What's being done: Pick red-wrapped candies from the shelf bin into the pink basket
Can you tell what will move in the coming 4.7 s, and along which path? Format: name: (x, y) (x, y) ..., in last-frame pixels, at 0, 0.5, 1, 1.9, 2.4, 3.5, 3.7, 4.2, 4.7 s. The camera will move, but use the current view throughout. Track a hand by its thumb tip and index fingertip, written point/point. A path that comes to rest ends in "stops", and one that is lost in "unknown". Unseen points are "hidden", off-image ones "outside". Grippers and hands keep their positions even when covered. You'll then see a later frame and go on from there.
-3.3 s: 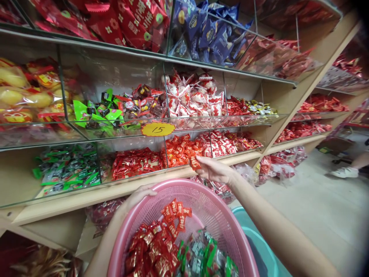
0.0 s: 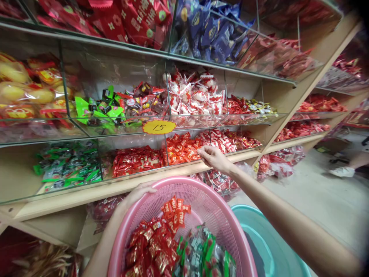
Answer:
pink plastic basket: (182, 242) (184, 249) (182, 248) (180, 239) (181, 237) (182, 247) (182, 247) (181, 249) (180, 233)
red-wrapped candy: (198, 154) (175, 195) (165, 204) hidden hidden hidden hidden hidden hidden
red-wrapped candy: hidden hidden hidden hidden (189, 152) (177, 185) (167, 197) (164, 200) hidden
right hand: (198, 151)/(203, 156) (177, 191)/(185, 195) (167, 198)/(169, 200) (171, 183)/(175, 186) (187, 151)/(193, 148) (178, 187)/(183, 186) (166, 202)/(172, 195) (161, 203)/(169, 196) (183, 149)/(188, 151)

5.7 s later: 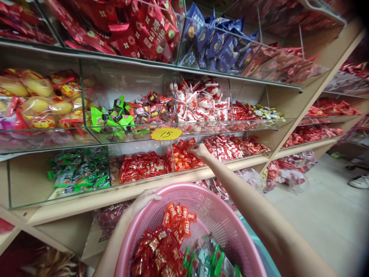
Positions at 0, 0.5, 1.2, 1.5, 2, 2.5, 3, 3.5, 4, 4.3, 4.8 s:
pink plastic basket: (190, 246) (190, 250) (191, 259) (190, 258) (190, 256) (189, 245) (188, 243) (191, 254) (191, 257) stops
red-wrapped candy: (190, 148) (192, 159) (191, 216) (193, 217) (187, 218) hidden hidden hidden hidden hidden hidden
red-wrapped candy: hidden hidden hidden hidden hidden hidden hidden hidden (195, 150) (190, 169) (178, 205)
left hand: (161, 198)/(161, 200) (161, 198)/(166, 195) stops
right hand: (187, 150)/(189, 152) (195, 156)/(197, 159) (196, 211)/(201, 215) (193, 210)/(198, 214) (189, 212)/(195, 216) (193, 162)/(197, 164) (187, 152)/(194, 147) (189, 153)/(195, 149) (195, 146)/(195, 147) (195, 165)/(196, 167) (182, 199)/(180, 204)

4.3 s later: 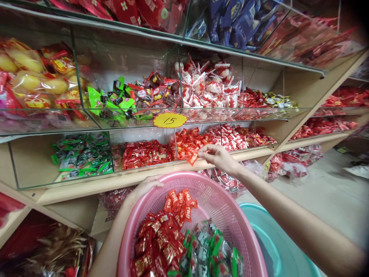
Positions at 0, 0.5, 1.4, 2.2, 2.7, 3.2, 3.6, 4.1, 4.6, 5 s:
pink plastic basket: (191, 239) (191, 240) (192, 244) (191, 242) (188, 233) (188, 231) (189, 235) (190, 241) (189, 243) (189, 239)
red-wrapped candy: (193, 158) (179, 192) (179, 194) (179, 193) hidden hidden hidden hidden hidden hidden
red-wrapped candy: hidden hidden hidden hidden hidden hidden (209, 138) (193, 194) (195, 197) (194, 198)
right hand: (198, 154)/(199, 156) (183, 187)/(182, 191) (185, 207)/(193, 218) (185, 218)/(191, 222) (196, 173)/(200, 178) (207, 141)/(206, 142) (211, 138)/(209, 139) (196, 189)/(197, 193) stops

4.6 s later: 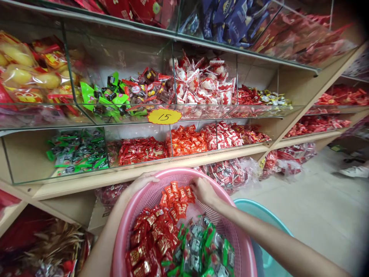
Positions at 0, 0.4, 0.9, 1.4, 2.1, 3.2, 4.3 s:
pink plastic basket: (183, 235) (183, 232) (182, 225) (182, 225) (183, 228) (183, 233) (183, 227)
red-wrapped candy: hidden hidden hidden (203, 137) (197, 148) (182, 193) hidden
right hand: (194, 186)/(192, 188) (193, 186)/(192, 189) (203, 143)/(201, 145) (202, 143)/(201, 144) (200, 144)/(202, 145) (189, 197)/(187, 193) (200, 146)/(198, 144)

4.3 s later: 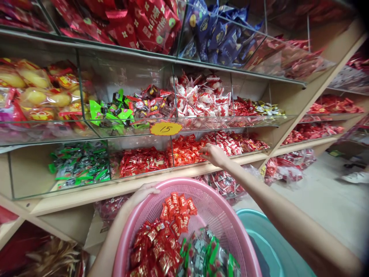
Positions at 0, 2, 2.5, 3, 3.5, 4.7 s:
pink plastic basket: (187, 242) outside (191, 269) (191, 260) (190, 259) (190, 247)
red-wrapped candy: (201, 153) (207, 204) (206, 203) (201, 206) (197, 213) hidden
left hand: (161, 191)/(166, 185) (161, 205)/(168, 193) unknown
right hand: (201, 155)/(199, 153) (216, 201)/(215, 200) (215, 199)/(215, 201) (203, 197)/(200, 201) (198, 200)/(194, 201) (190, 158)/(187, 158)

